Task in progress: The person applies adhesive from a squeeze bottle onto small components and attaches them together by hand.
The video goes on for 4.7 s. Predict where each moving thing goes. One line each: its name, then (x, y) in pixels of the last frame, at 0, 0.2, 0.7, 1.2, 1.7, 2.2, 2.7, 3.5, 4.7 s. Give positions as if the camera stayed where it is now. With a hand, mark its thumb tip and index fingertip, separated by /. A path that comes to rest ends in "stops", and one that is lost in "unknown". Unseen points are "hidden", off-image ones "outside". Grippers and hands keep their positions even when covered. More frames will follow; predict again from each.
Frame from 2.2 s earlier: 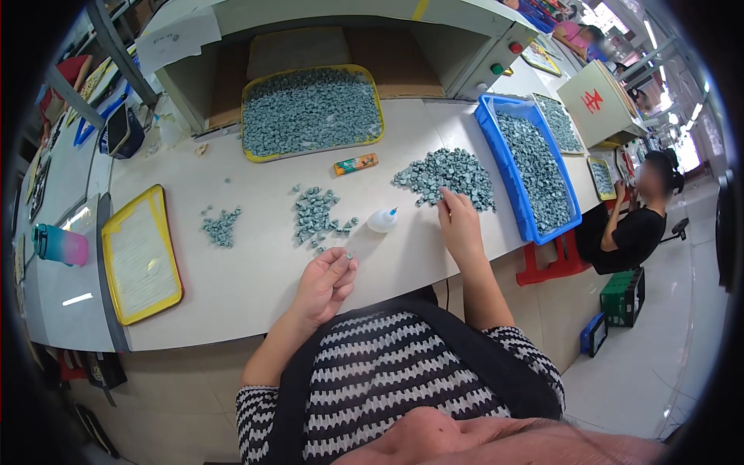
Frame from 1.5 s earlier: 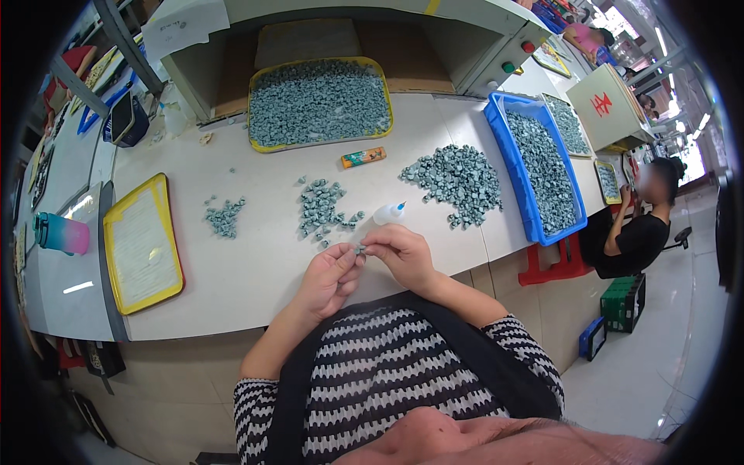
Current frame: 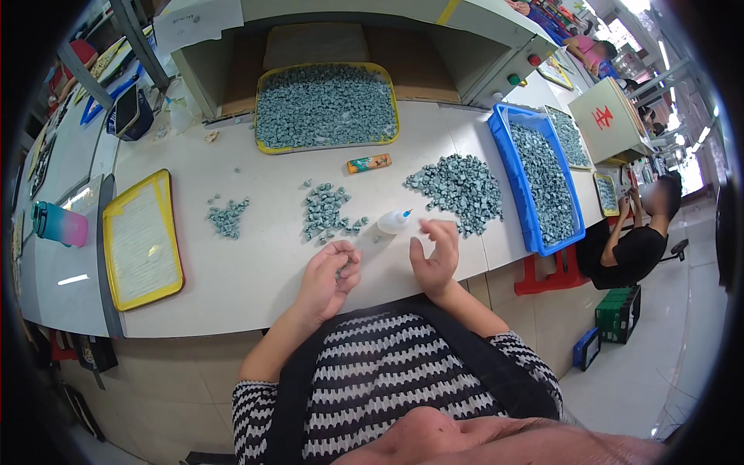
white glue bottle with blue nozzle: (392, 222) (392, 222) (392, 241) (395, 236) (393, 240) (395, 241) (395, 240) (403, 221) (403, 221)
small gray-green cap piece: hidden hidden hidden hidden hidden hidden hidden (433, 205) (361, 252)
right hand: (414, 239)/(424, 221) (399, 225)/(417, 195) (399, 249)/(390, 227) (392, 245)/(389, 219) (401, 246)/(398, 224) (413, 242)/(401, 229) (416, 242)/(402, 229) (444, 210)/(442, 204) (371, 258)/(366, 248)

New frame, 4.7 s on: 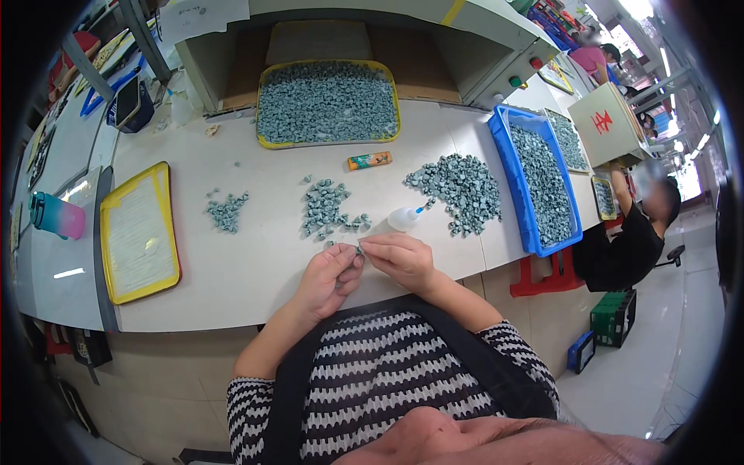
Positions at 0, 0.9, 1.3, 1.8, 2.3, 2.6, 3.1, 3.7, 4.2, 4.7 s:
white glue bottle with blue nozzle: (402, 219) (402, 219) (402, 219) (402, 219) (401, 219) (396, 235) stops
left hand: (349, 249)/(352, 255) (354, 253)/(352, 261) (352, 253)/(351, 261) (337, 238)/(342, 244) (347, 249)/(357, 251) (349, 245)/(361, 241) (346, 242)/(355, 245) (344, 243)/(352, 242) (347, 245)/(351, 241) (346, 244)/(351, 247)
right hand: (370, 255)/(366, 245) (370, 258)/(372, 252) (369, 259)/(371, 255) (385, 248)/(381, 240) (394, 231)/(406, 201) (389, 245)/(393, 217) (403, 243)/(398, 224) (410, 241)/(398, 225) (416, 237)/(401, 223) (416, 240)/(400, 226)

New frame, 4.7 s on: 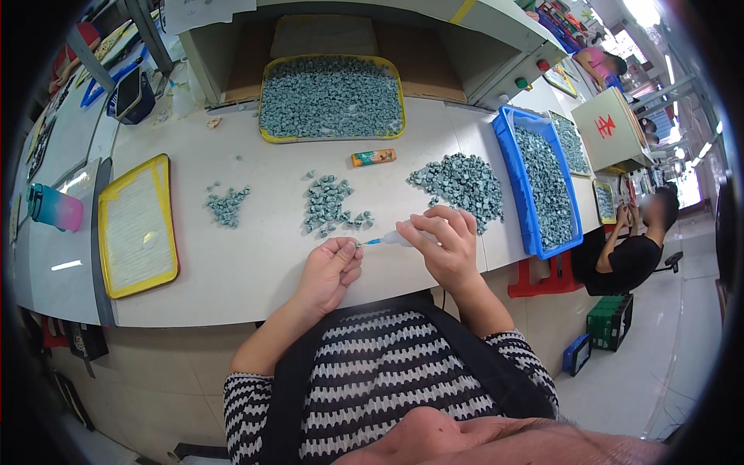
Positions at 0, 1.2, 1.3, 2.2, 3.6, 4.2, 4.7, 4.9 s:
white glue bottle with blue nozzle: (399, 237) (400, 219) stops
small gray-green cap piece: hidden hidden hidden (428, 205) (357, 247) stops
right hand: (421, 239)/(406, 225) (424, 215)/(429, 200) (445, 208)/(447, 199) (436, 211)/(430, 198) (372, 255)/(363, 242) stops

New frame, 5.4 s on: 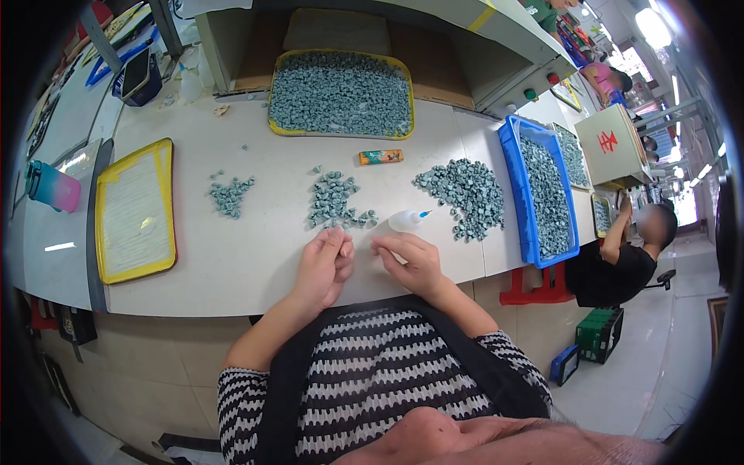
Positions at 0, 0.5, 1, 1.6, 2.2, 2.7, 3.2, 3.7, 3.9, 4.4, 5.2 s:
white glue bottle with blue nozzle: (406, 221) (408, 219) (405, 221) (403, 229) (401, 238) (396, 239) (403, 238) (397, 239) (395, 238) (403, 219) (402, 217)
left hand: (341, 232)/(347, 241) (357, 248)/(363, 248) (356, 242)/(373, 240) (360, 247)/(364, 251) (344, 233)/(349, 250) (347, 235)/(349, 253) (347, 233)/(347, 255) (347, 234)/(351, 253) (346, 235)/(350, 252) (344, 235)/(349, 253) (350, 238)/(353, 259)
right hand: (381, 252)/(374, 240) (399, 227)/(415, 201) (395, 227)/(403, 209) (392, 237)/(402, 210) (405, 243)/(407, 223) (415, 242)/(405, 225) (419, 238)/(412, 224) (417, 240)/(406, 226) (416, 240)/(406, 225) (394, 231)/(409, 205) (447, 204)/(450, 197)

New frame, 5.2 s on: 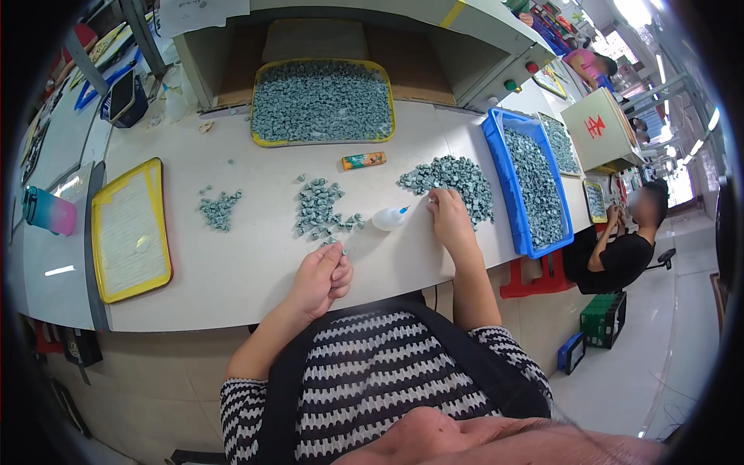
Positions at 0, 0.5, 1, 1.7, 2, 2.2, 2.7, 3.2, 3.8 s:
small gray-green cap piece: hidden (365, 247) (348, 250) (346, 247) (356, 242) (362, 239) (362, 239) hidden hidden
left hand: (337, 242)/(341, 263) (339, 244)/(343, 263) (339, 243)/(342, 264) (338, 242)/(342, 260) (321, 235)/(335, 245) (338, 248)/(346, 247) (337, 246)/(349, 255) (336, 248)/(344, 248) (336, 245)/(348, 243)
right hand: (433, 202)/(435, 194) (375, 253)/(368, 242) (363, 262)/(355, 248) (359, 255)/(351, 247) (378, 247)/(373, 237) (412, 232)/(413, 221) (393, 230)/(395, 207) (378, 239)/(376, 216) (385, 240)/(390, 213)

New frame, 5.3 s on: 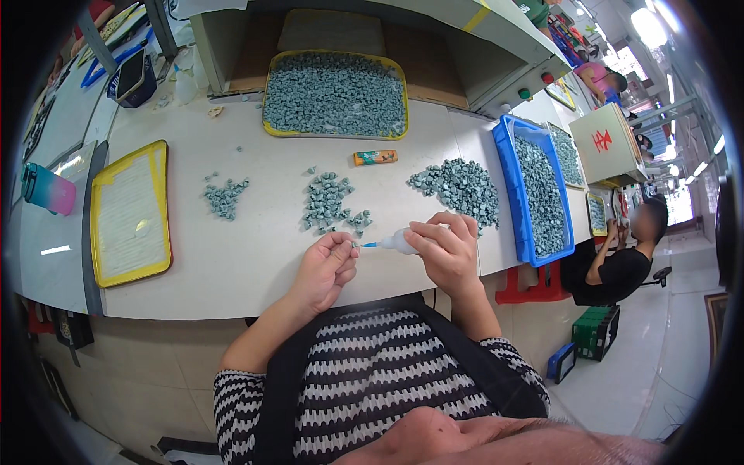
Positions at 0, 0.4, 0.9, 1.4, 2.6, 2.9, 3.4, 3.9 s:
white glue bottle with blue nozzle: (401, 241) (421, 219) (409, 216) stops
left hand: (346, 243)/(350, 241) (350, 246)/(353, 243) (350, 247)/(355, 248) (350, 246)/(355, 246) (351, 245)/(360, 249) (350, 244)/(357, 251) (351, 248)/(351, 256) (351, 248)/(352, 258)
right hand: (424, 245)/(412, 233) (414, 229)/(424, 208) (400, 226)/(408, 199) (449, 212)/(448, 205) (377, 251)/(372, 239) (372, 255)/(366, 243) stops

